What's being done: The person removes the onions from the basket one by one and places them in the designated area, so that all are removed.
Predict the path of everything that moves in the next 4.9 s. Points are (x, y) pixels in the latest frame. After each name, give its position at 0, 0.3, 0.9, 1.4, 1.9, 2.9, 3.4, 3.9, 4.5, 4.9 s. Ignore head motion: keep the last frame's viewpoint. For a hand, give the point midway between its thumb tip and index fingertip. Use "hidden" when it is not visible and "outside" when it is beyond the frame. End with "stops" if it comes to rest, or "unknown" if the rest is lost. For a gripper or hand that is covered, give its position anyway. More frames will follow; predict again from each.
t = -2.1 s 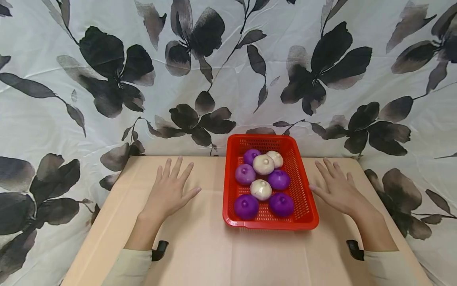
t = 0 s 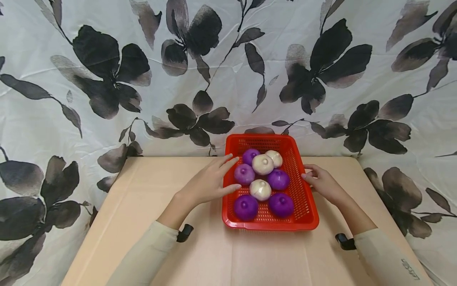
dark purple onion: (246, 207) (246, 207) (246, 207) (246, 207) (248, 208) (252, 198) (245, 180) (225, 163) (206, 154) (203, 155)
left hand: (238, 173) (247, 180) (254, 195) (253, 205) (250, 211) (255, 202) (249, 180) (227, 161) (206, 150) (203, 152)

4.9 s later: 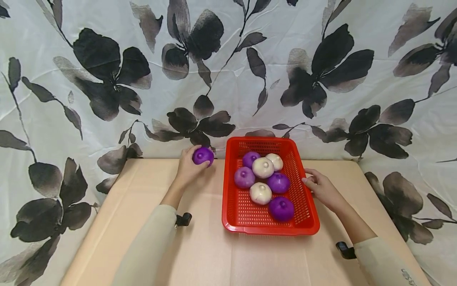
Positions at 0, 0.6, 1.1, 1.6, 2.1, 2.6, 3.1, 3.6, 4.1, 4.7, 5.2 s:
dark purple onion: (203, 157) (205, 164) stops
left hand: (203, 155) (203, 162) (204, 162) (205, 161) (204, 159) (207, 150) (235, 144) (258, 142) (267, 151) (266, 159) (265, 163)

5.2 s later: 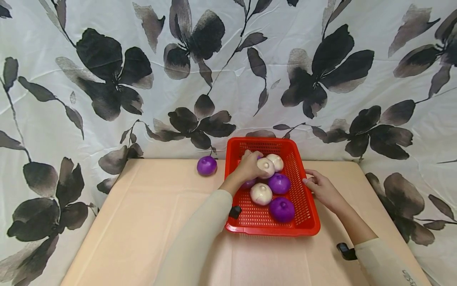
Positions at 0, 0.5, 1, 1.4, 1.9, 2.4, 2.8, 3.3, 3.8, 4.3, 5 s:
white onion: (264, 168) (265, 166) (264, 157) (254, 146) (228, 142) (201, 147) (186, 156) (183, 163) stops
left hand: (266, 165) (266, 164) (264, 153) (254, 142) (227, 139) (199, 144) (183, 152) (178, 160) stops

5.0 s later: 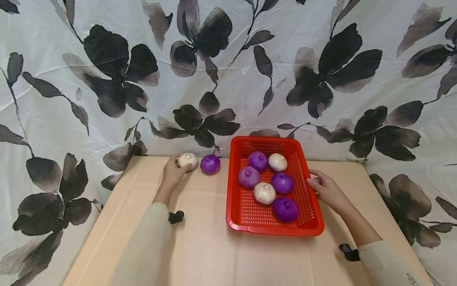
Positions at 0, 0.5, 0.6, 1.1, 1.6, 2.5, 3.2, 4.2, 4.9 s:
left hand: (182, 159) (180, 157) (181, 157) (183, 160) (182, 160) (181, 151) (219, 145) (256, 164) (257, 169)

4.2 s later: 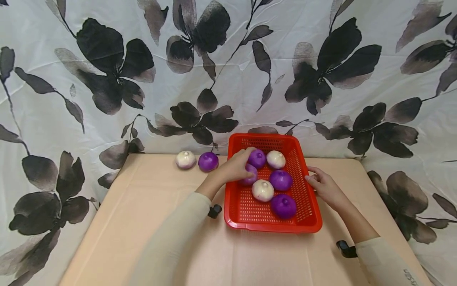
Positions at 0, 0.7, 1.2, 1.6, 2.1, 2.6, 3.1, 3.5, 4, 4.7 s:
light purple onion: (248, 175) (248, 175) (250, 175) (253, 174) (255, 169) (248, 155) (224, 145) (197, 143) (166, 148) (155, 157)
left hand: (254, 162) (255, 167) (254, 168) (255, 171) (258, 167) (251, 153) (225, 143) (196, 141) (164, 145) (151, 153)

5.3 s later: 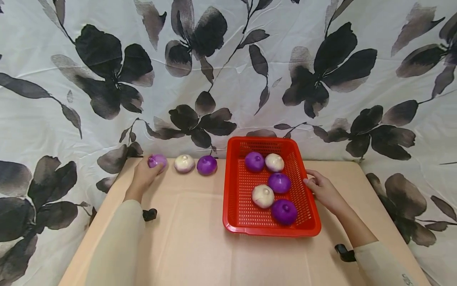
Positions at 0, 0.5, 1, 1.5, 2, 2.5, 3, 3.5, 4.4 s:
left hand: (153, 159) (154, 160) (154, 161) (153, 153) (174, 134) (204, 124) (240, 123) (252, 136) (254, 155)

